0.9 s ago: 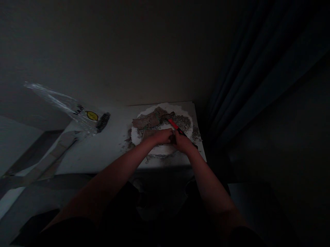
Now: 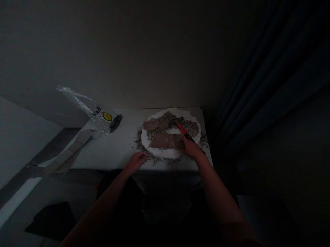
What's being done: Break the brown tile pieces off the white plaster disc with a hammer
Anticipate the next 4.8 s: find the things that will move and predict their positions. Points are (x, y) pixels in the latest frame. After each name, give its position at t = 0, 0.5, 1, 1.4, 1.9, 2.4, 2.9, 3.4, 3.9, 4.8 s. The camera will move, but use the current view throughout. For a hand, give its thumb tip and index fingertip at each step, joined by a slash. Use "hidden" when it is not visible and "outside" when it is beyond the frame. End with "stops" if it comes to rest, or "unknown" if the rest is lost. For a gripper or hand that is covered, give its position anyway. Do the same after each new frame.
left hand: (150, 155)/(148, 158) (146, 154)/(144, 153) (175, 145)/(174, 144) (176, 146)/(174, 144) (176, 146)/(174, 144) (177, 146)/(178, 144) (178, 145)/(175, 145) (182, 147)/(182, 146) (184, 146)/(185, 146) (186, 147)/(189, 145)
right hand: (182, 150)/(182, 134) (184, 151)/(181, 140) (184, 152)/(181, 142) (183, 152)/(180, 142) (183, 151)/(180, 143) (183, 152)/(181, 144) (182, 152)/(180, 145) (184, 150)/(184, 134) stops

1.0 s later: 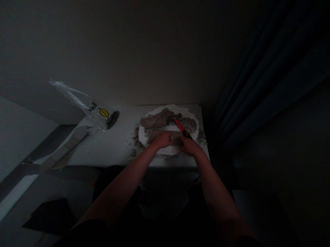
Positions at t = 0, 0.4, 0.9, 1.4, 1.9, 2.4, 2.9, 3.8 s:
left hand: (172, 142)/(171, 141) (173, 143)/(172, 141) (173, 143)/(171, 141) (174, 142)/(175, 141) (175, 142)/(172, 142) (179, 143)/(179, 143) (181, 143)/(182, 142) (183, 143)/(186, 142)
right hand: (181, 149)/(178, 139) (180, 148)/(177, 139) (180, 148)/(177, 140) (180, 148)/(178, 141) (180, 148)/(177, 142) (181, 146)/(181, 131) stops

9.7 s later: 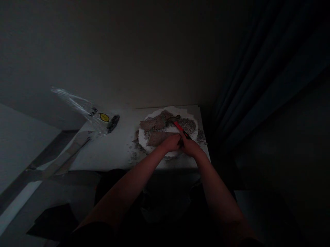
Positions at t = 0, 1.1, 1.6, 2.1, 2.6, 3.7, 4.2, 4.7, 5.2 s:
small metal nail: hidden (180, 140) (179, 140) (169, 140) (144, 159) hidden hidden hidden hidden
small metal nail: hidden hidden hidden hidden hidden hidden (179, 140) (178, 138) (147, 166)
left hand: (182, 143)/(182, 140) (180, 143)/(181, 141) (179, 141)/(180, 141) (171, 139)/(170, 141) (145, 158)/(144, 159) (180, 144)/(179, 143) (181, 145)/(181, 143) (179, 140)/(178, 140) (148, 164)/(142, 168)

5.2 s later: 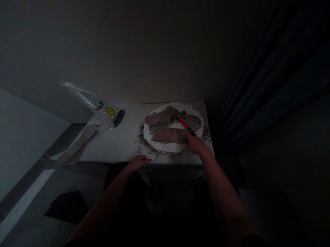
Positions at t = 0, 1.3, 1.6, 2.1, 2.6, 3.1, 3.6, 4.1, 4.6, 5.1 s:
left hand: (152, 159)/(147, 162) (177, 139)/(176, 140) (177, 139)/(176, 141) (180, 140)/(182, 139) (180, 141)/(180, 140) stops

